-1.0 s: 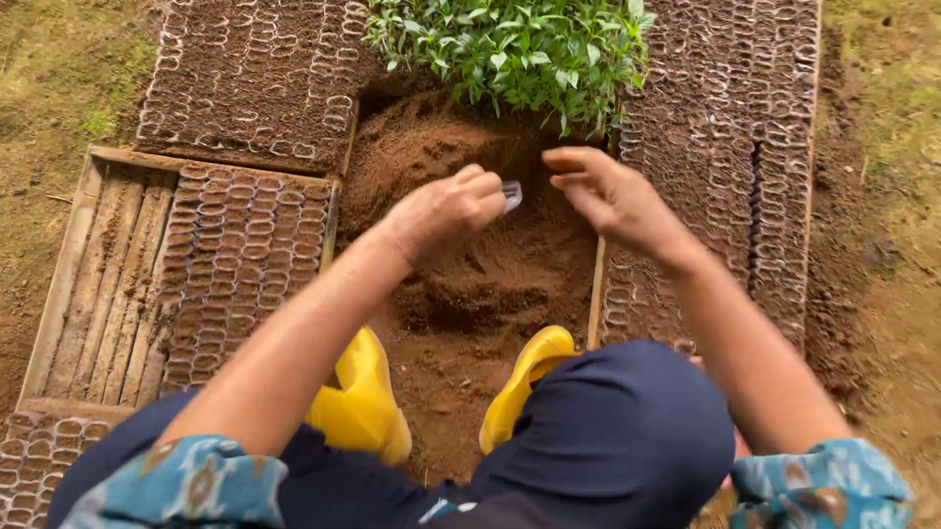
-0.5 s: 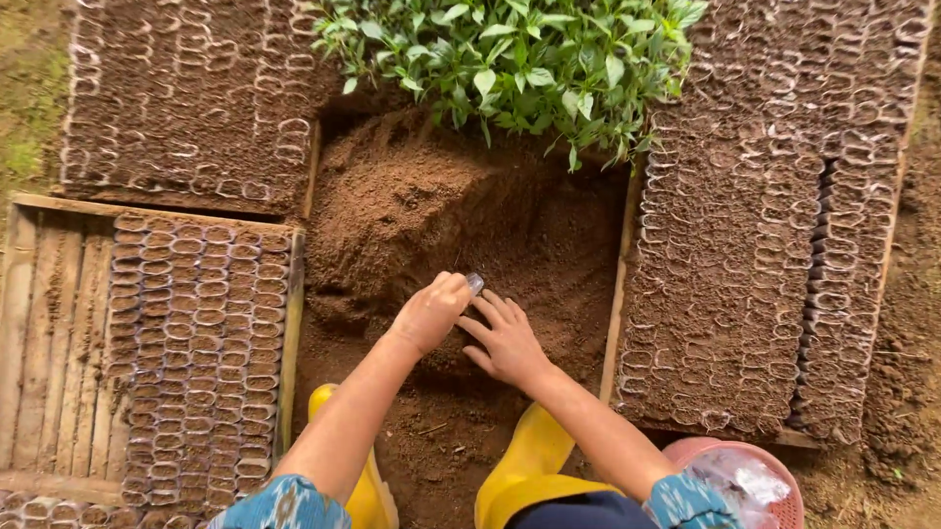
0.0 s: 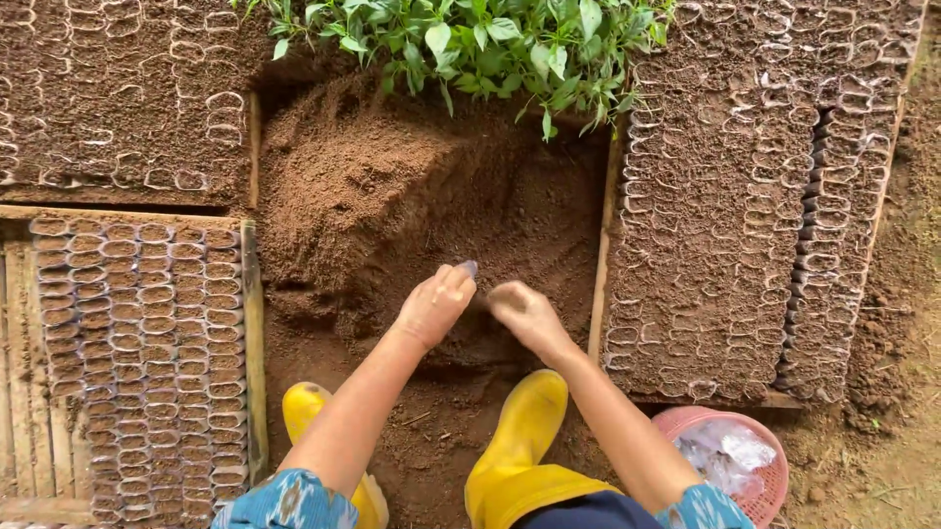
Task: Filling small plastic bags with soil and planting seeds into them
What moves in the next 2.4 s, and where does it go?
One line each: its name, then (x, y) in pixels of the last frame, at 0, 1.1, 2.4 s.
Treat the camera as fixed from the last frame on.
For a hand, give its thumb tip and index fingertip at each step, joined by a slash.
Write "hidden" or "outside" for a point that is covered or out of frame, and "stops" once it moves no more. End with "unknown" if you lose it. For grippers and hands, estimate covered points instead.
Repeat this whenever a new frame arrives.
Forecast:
left hand: (462, 285)/(466, 290) (459, 285)/(463, 289) (454, 287)/(450, 266)
right hand: (495, 312)/(491, 292) (502, 260)/(507, 231) (506, 285)/(495, 281)

